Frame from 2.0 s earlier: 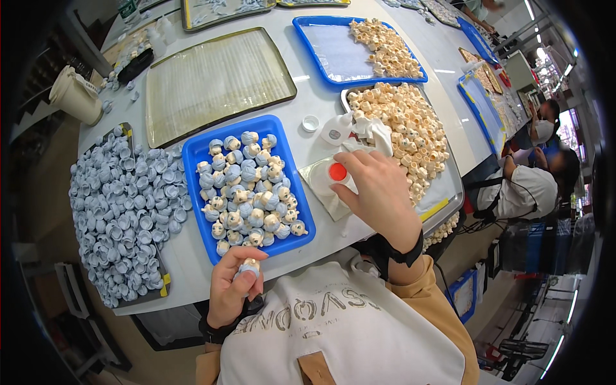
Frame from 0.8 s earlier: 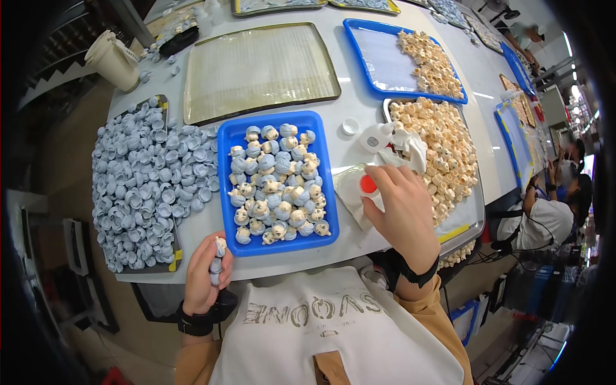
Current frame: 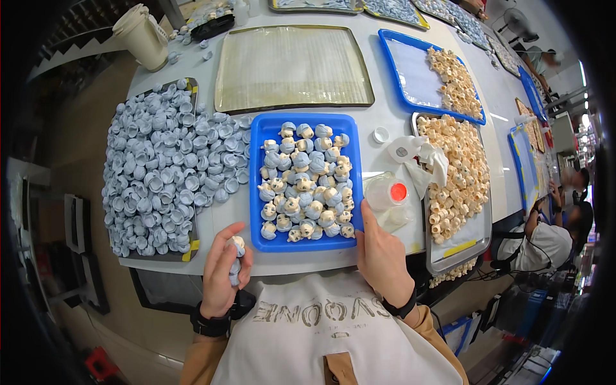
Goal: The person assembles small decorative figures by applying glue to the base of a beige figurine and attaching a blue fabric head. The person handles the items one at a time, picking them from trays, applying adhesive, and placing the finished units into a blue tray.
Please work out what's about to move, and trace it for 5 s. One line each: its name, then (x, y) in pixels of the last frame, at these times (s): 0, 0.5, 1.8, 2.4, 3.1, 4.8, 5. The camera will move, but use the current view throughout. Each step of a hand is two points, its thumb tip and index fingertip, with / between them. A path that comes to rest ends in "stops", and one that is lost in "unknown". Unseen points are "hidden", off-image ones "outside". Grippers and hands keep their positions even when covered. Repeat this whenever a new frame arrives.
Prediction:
small deep blue plastic tray: (306, 182) (298, 181) (299, 181) (306, 193) (306, 195) hidden (306, 194)
batch of assembled blue and beige figures: (306, 184) (298, 183) (299, 183) (306, 195) (306, 197) hidden (306, 196)
assembled blue and beige figure: (237, 246) (289, 279) hidden hidden hidden hidden hidden
handful of light blue head shells: (234, 272) (268, 287) (188, 168) hidden hidden hidden hidden
left hand: (232, 243)/(244, 228) (305, 293)/(297, 263) (223, 176)/(223, 169) (245, 202)/(247, 157) (252, 173)/(261, 118) (244, 153)/(252, 136) (245, 154)/(253, 137)
right hand: (361, 237)/(368, 203) (353, 237)/(361, 200) (348, 238)/(355, 205) (355, 242)/(359, 223) (352, 243)/(356, 227) unknown

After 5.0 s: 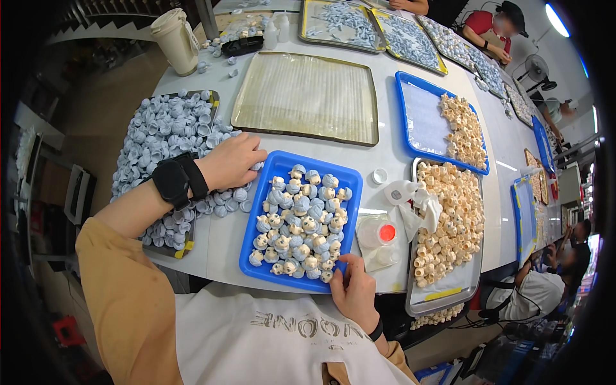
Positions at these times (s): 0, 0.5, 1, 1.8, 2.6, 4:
small deep blue plastic tray: (301, 220) (301, 221) (301, 221) (294, 214) (294, 208) (294, 208)
batch of assembled blue and beige figures: (301, 222) (301, 223) (301, 223) (294, 216) (295, 201) (295, 201)
handful of light blue head shells: hidden hidden hidden (216, 153) hidden (272, 273)
left hand: (252, 173)/(262, 159) (252, 177)/(258, 163) (250, 175)/(254, 163) (227, 160)/(225, 157) (280, 244)/(304, 240) (260, 253)/(282, 244)
right hand: (337, 272)/(343, 258) (336, 272)/(343, 258) (337, 271)/(343, 259) (340, 262)/(353, 230) (263, 285)/(250, 249) (267, 288)/(281, 257)

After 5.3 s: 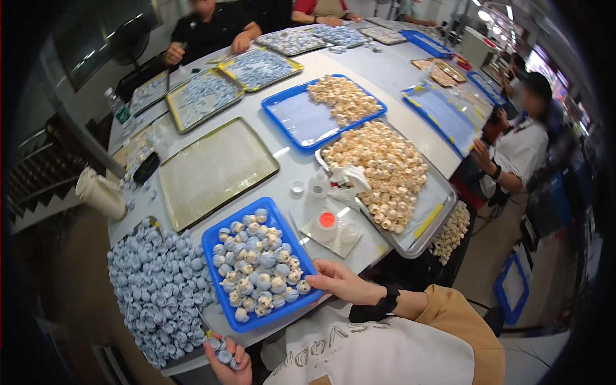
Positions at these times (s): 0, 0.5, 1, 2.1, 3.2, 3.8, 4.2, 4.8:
small deep blue plastic tray: (260, 264) (401, 166) (471, 123) (486, 75) (252, 248) stops
batch of assembled blue and beige figures: (258, 267) (395, 158) (472, 122) (444, 113) stops
handful of light blue head shells: (225, 353) (215, 359) (223, 339) (219, 333) (226, 344) (254, 321) (269, 323) (290, 319)
beige figurine: hidden hidden hidden hidden hidden (402, 229) (415, 227) (328, 293)
light blue head shell: hidden hidden hidden hidden (217, 335) (247, 308) (265, 315) (301, 312)
left hand: (207, 342)/(216, 346) (197, 348)/(210, 356) (211, 327)/(221, 331) (199, 322)/(220, 324) (202, 333)/(222, 326) (231, 308)/(258, 308) (253, 318)/(281, 318) (292, 316)/(316, 312)
right hand: (309, 278)/(308, 281) (476, 200)/(460, 187) (487, 137)/(486, 139) (498, 109)/(494, 111) (353, 279)/(346, 269) (401, 233)/(408, 222) (412, 238)/(412, 224) (328, 305)/(323, 281)

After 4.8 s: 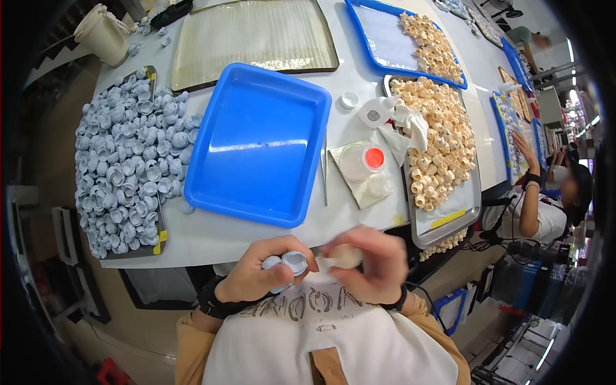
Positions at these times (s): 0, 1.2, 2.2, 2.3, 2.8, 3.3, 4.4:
handful of light blue head shells: (276, 267) (290, 262) (244, 218) (246, 220) (304, 256) (289, 257) (282, 270)
beige figurine: (344, 256) (320, 249) (393, 187) (393, 188) (329, 238) (325, 250) (299, 238)
light blue head shell: (295, 262) (308, 247) (242, 188) (249, 191) (313, 234) (312, 245) hidden
left hand: (286, 270)/(310, 265) (310, 256)/(317, 255) (222, 182)/(256, 189) (225, 184)/(262, 197) (306, 237)/(318, 245) (321, 261)/(314, 243) (281, 230)/(304, 261)
right hand: (332, 268)/(348, 240) (321, 262)/(325, 239) (397, 196)/(405, 184) (398, 197)/(406, 185) (331, 251)/(334, 226) (331, 263)/(333, 238) (293, 252)/(300, 227)

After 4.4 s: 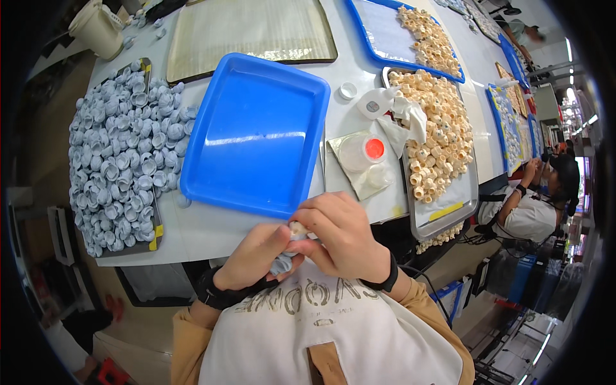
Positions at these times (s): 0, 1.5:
beige figurine: (298, 230) (293, 179)
left hand: (280, 223)/(303, 253) (307, 270)/(315, 248)
right hand: (292, 245)/(299, 219) (321, 251)/(311, 230)

